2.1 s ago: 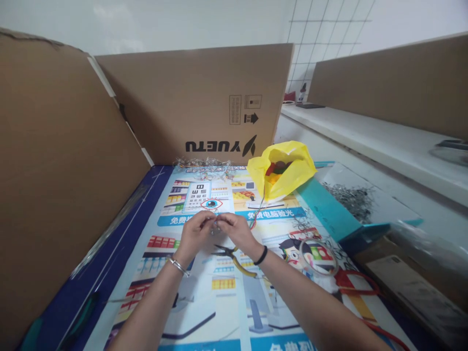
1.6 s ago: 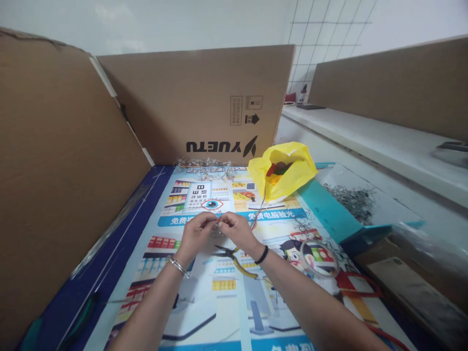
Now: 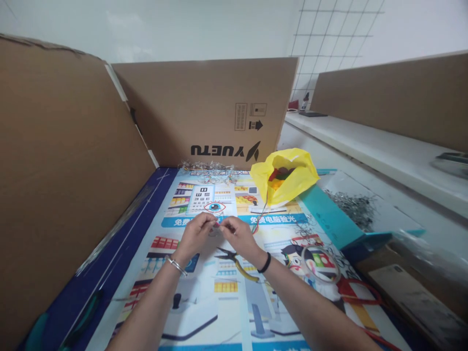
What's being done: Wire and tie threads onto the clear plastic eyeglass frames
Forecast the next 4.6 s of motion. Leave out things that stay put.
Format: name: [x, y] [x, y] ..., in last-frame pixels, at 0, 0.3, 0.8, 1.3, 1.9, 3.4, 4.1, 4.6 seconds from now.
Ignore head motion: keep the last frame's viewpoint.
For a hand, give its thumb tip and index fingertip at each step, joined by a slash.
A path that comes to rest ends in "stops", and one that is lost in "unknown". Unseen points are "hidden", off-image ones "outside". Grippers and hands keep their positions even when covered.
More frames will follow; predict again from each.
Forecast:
left hand: [213, 221]/[216, 223] [209, 218]/[212, 222] [210, 220]/[212, 224] [219, 229]/[220, 234] [217, 223]/[218, 226] [218, 227]/[220, 226] [216, 230]/[219, 231] [216, 231]/[218, 233]
right hand: [223, 228]/[221, 229] [225, 231]/[222, 232] [230, 233]/[229, 234] [231, 228]/[231, 229] [231, 228]/[227, 228] [229, 226]/[226, 229] [227, 225]/[222, 225] [226, 229]/[222, 233]

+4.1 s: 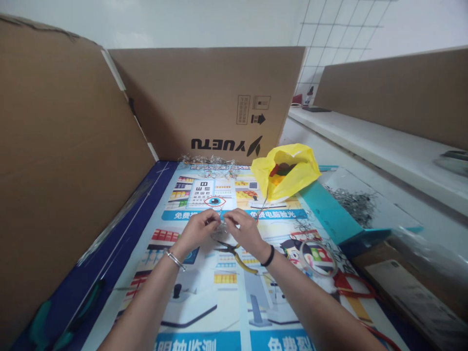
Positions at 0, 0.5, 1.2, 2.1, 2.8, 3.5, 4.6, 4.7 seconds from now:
right hand: [227, 219]/[222, 219] [226, 223]/[222, 227] [225, 225]/[222, 227] [222, 223]/[221, 227] [224, 227]/[222, 228] stops

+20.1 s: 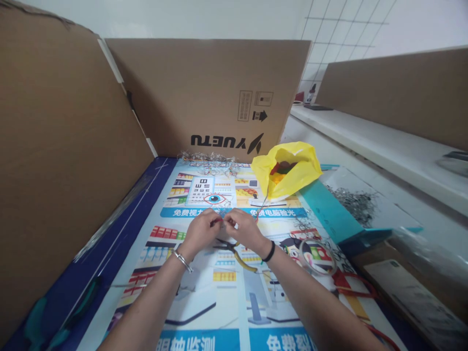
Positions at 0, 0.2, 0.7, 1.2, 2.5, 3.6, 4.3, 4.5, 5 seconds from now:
left hand: [219, 222]/[220, 229] [219, 221]/[221, 227] [219, 224]/[220, 228] [217, 223]/[217, 228] [220, 220]/[222, 223] [214, 216]/[217, 220] stops
right hand: [229, 221]/[225, 224] [230, 219]/[226, 217] [229, 222]/[227, 225] [230, 222]/[229, 224] [230, 222]/[228, 219] [227, 223]/[225, 226] [230, 220]/[229, 222] [230, 222]/[228, 224] [238, 219]/[237, 224]

